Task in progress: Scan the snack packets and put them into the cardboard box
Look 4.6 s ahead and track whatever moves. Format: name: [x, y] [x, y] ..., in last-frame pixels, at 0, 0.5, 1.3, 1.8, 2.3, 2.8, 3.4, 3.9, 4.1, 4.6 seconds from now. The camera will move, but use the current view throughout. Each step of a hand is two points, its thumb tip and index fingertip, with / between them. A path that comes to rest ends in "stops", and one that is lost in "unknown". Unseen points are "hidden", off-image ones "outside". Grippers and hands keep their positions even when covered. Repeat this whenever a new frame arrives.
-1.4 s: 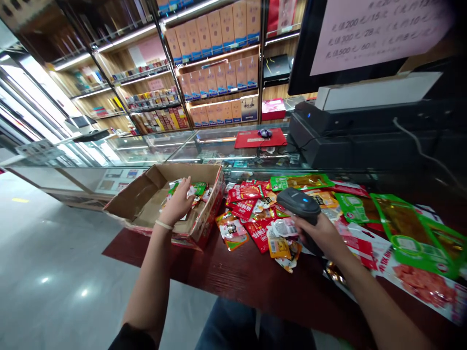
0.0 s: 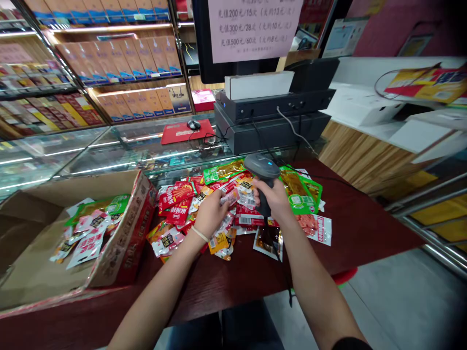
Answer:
dark gray barcode scanner: [262, 168] [226, 192] [226, 194] [229, 191] [229, 189] [243, 178] [244, 178] [225, 195] [220, 200] [223, 195]
small pink and white snack packet: [228, 197] [185, 191] [189, 186] [68, 197] hidden hidden hidden hidden hidden hidden
small clear snack packet with white label: [218, 221] [218, 221] [218, 221] [218, 221] [218, 221] [218, 221] [218, 212] [186, 198] stops
left hand: [230, 202]/[227, 200] [186, 193]/[183, 188] [187, 191]/[187, 190] [60, 212]/[66, 198] [80, 213]/[86, 203] [216, 208]/[214, 208] [221, 213]/[218, 211] [189, 196]/[188, 191] stops
right hand: [252, 179]/[256, 184] [222, 206]/[226, 193] [220, 206]/[225, 201] [220, 204]/[230, 212] [221, 202]/[230, 210] [236, 190]/[243, 194] [236, 190]/[243, 193] [221, 209]/[225, 196] [219, 216]/[219, 203] [219, 213]/[224, 207]

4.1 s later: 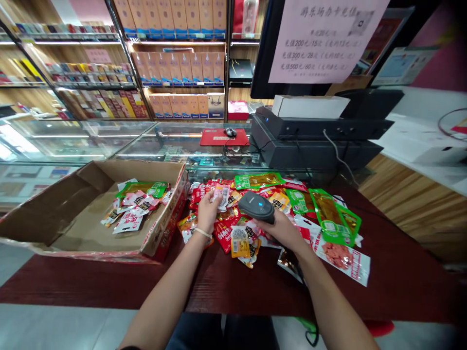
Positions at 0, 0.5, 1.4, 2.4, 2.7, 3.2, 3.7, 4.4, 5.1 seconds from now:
dark gray barcode scanner: [256, 206] [259, 202] [265, 201] [282, 192] [280, 193] [264, 199] [258, 207] [268, 201] [262, 202]
small clear snack packet with white label: [221, 196] [222, 196] [162, 198] hidden hidden hidden hidden hidden hidden
small yellow snack packet with barcode: [240, 242] [240, 242] [240, 242] [240, 242] [240, 242] [227, 197] [227, 199] [205, 181] hidden
left hand: [223, 195]/[221, 191] [224, 195]/[223, 191] [155, 191]/[161, 186] [238, 254]/[249, 230] [238, 240]/[244, 232] [225, 196]/[223, 192] [221, 196]/[221, 192] [197, 180]/[200, 174] [143, 190]/[150, 187]
right hand: [254, 221]/[254, 209] [255, 219]/[258, 214] [256, 212]/[263, 220] [274, 204]/[277, 211] [271, 204]/[276, 211] [259, 210]/[262, 205] [255, 221]/[256, 215] [259, 213]/[266, 221] [253, 216]/[259, 222]

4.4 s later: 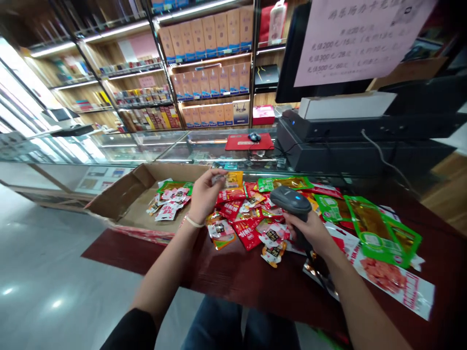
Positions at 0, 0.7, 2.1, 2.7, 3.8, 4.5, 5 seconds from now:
long red snack packet: [232, 195] [232, 195] [244, 195] [246, 195] [253, 193] [181, 171] [195, 194]
left hand: [224, 179]/[227, 174] [180, 186]/[184, 184] [244, 205]/[253, 198] [248, 198]/[242, 188] [250, 198]/[250, 193] [177, 181]/[180, 171] [189, 180]/[192, 178]
right hand: [281, 213]/[289, 223] [276, 216]/[282, 223] [284, 209]/[290, 218] [286, 207]/[292, 218] [280, 214]/[282, 208] [277, 215]/[284, 221] [279, 212]/[284, 216]

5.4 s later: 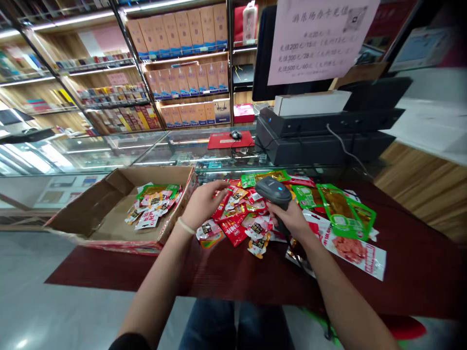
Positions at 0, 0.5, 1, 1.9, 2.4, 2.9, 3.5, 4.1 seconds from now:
long red snack packet: [221, 203] [221, 203] [218, 194] [214, 196] [231, 191] [233, 190] [227, 177] [154, 197]
left hand: [225, 191]/[230, 186] [228, 203]/[223, 190] [225, 197]/[221, 182] [217, 187]/[230, 195] [229, 198]/[231, 194] [226, 196]/[226, 193] [218, 189]/[219, 179] [159, 195]/[161, 187]

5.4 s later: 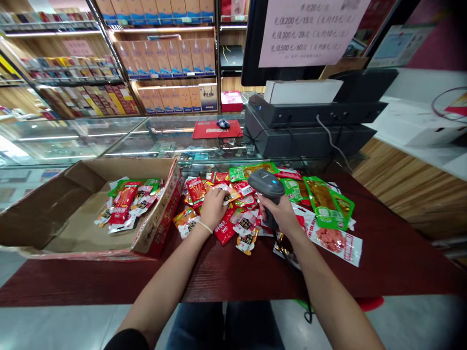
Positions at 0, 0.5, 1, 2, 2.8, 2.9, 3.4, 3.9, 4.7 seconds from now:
dark gray barcode scanner: [266, 185] [265, 185] [250, 195] hidden [257, 192] [257, 191] [267, 185] [265, 185] [251, 196]
small yellow and white snack packet: [228, 193] [217, 185] [213, 184] [216, 175] [148, 201] stops
small pale snack packet: hidden hidden hidden hidden [220, 191] [220, 191] [220, 191] [226, 194] [212, 185]
left hand: [228, 201]/[229, 195] [219, 189]/[218, 188] [213, 187]/[213, 186] [212, 183]/[211, 174] [132, 193]/[140, 185] [137, 191]/[143, 183] [221, 190]/[223, 187] [224, 195]/[227, 189] [213, 183]/[212, 181]
right hand: [257, 196]/[262, 205] [256, 195]/[262, 203] [246, 208]/[250, 195] unknown

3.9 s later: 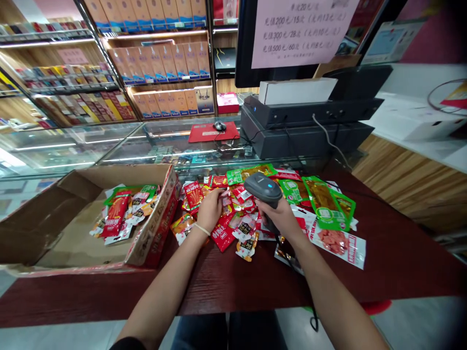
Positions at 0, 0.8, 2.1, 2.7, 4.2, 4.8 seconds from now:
dark gray barcode scanner: [263, 189] [249, 200] [252, 198] [255, 194] [215, 181] [213, 169]
small pale snack packet: [224, 197] [210, 189] [104, 194] hidden hidden hidden
small pink and orange snack packet: hidden hidden [214, 202] [214, 202] [191, 184] [192, 183]
left hand: [222, 199]/[224, 193] [210, 187]/[210, 185] [114, 200]/[115, 187] [153, 191]/[160, 179] [198, 188]/[194, 184] [196, 185]/[190, 183]
right hand: [254, 200]/[261, 205] [242, 215]/[246, 210] [242, 211]/[250, 217] [247, 206]/[255, 215] [212, 195]/[219, 191] [209, 184]/[220, 187]

